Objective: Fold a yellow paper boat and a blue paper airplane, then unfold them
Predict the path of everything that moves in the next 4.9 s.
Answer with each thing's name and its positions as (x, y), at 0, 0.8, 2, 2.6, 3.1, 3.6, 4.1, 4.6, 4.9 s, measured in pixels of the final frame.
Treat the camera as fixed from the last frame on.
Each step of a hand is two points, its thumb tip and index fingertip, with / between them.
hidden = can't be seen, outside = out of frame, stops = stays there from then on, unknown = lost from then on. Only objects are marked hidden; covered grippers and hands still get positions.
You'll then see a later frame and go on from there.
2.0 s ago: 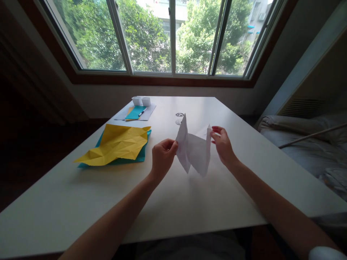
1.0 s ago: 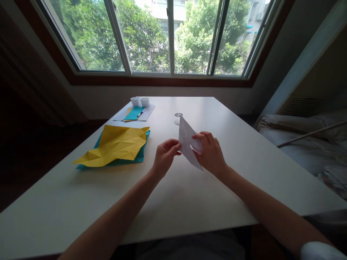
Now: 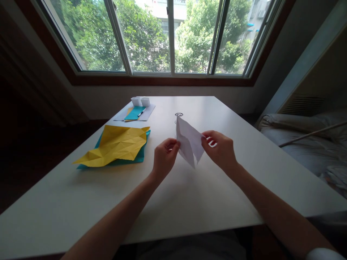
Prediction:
white creased paper sheet: (189, 142) (183, 148) (186, 117) (191, 156) (185, 154) (184, 157) (184, 158) (184, 163) (185, 164)
left hand: (181, 144)/(180, 144) (180, 144)/(173, 139) (157, 97)/(161, 102) (172, 148)/(180, 149) (190, 161)/(184, 146) (186, 176)/(181, 149) (176, 185)/(173, 152) (187, 193)/(181, 161) (187, 195)/(189, 173)
right hand: (204, 139)/(201, 137) (195, 145)/(192, 145) (210, 110)/(211, 111) (205, 146)/(205, 141) (203, 156)/(194, 154) (189, 175)/(185, 152) (201, 172)/(196, 150) (181, 162)/(175, 151) (175, 160)/(169, 150)

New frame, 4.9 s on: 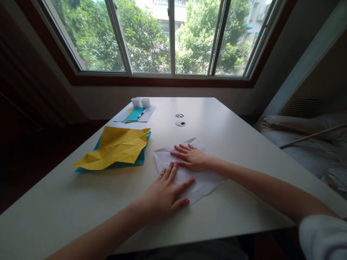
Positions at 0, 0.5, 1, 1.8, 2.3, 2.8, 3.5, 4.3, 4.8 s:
white creased paper sheet: (187, 168) (188, 167) (187, 169) (192, 159) (137, 130) (121, 145) (105, 146) stops
yellow creased paper sheet: (115, 147) (115, 147) (115, 147) (115, 147) (115, 147) (115, 166) (109, 168) (110, 161) (110, 161)
left hand: (190, 202)/(191, 178) (189, 204)/(190, 180) (187, 203)/(189, 178) (171, 160)/(176, 149) (107, 133)/(111, 124) (111, 148)/(104, 144) (109, 147)/(99, 143) unknown
right hand: (177, 164)/(171, 153) (191, 151)/(188, 139) (200, 177)/(190, 159) (210, 155)/(207, 147) (160, 137)/(158, 131) (133, 149)/(133, 146) (122, 151)/(127, 141) (159, 149)/(154, 142) (201, 145)/(196, 137)

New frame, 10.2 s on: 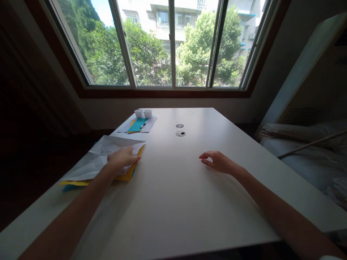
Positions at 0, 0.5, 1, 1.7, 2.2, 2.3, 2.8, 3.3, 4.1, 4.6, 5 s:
white creased paper sheet: (110, 155) (110, 153) (181, 156) (185, 171) (184, 172) (184, 173) (184, 173) (186, 176) (186, 176) (186, 175) (185, 171)
right hand: (202, 161)/(199, 160) (203, 160)/(200, 159) (209, 154)/(207, 155) (192, 180)/(187, 165) (194, 190)/(190, 163) (194, 190)/(192, 162) (196, 191)/(193, 161) (216, 201)/(201, 161) (220, 201)/(202, 162) (204, 185)/(196, 161) (191, 203)/(185, 173)

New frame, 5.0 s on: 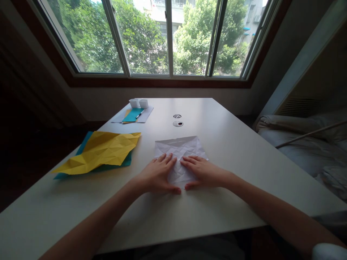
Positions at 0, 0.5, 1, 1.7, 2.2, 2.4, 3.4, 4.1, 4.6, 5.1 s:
white creased paper sheet: (179, 159) (180, 159) (180, 162) (180, 165) (184, 176) (184, 176) (184, 166) (182, 156) (183, 165) (184, 167)
left hand: (180, 194)/(176, 158) (180, 192)/(177, 158) (177, 192)/(176, 158) (164, 176)/(164, 160) unknown
right hand: (186, 193)/(180, 162) (187, 192)/(180, 161) (210, 189)/(196, 156) (196, 162)/(196, 157) (182, 155)/(178, 148) (182, 155)/(177, 147) (203, 156)/(204, 150) (205, 155)/(204, 152) (208, 152)/(204, 154) (204, 155)/(200, 158)

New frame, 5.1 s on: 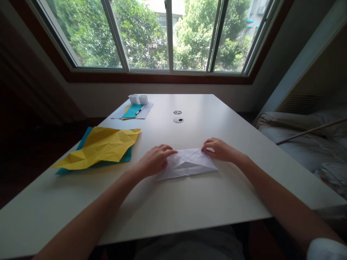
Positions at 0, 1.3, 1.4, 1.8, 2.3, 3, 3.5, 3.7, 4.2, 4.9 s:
white creased paper sheet: (185, 162) (184, 164) (184, 164) (185, 164) (184, 164) (185, 161) (185, 160) (187, 160) (184, 160) (185, 155)
right hand: (206, 150)/(201, 153) (186, 176)/(183, 153) (186, 176)/(183, 152) (199, 177)/(196, 150) (200, 177)/(196, 149) (203, 173)/(200, 148) (177, 162)/(174, 147) (166, 161)/(167, 147) (179, 162)/(180, 146) (204, 169)/(199, 143)

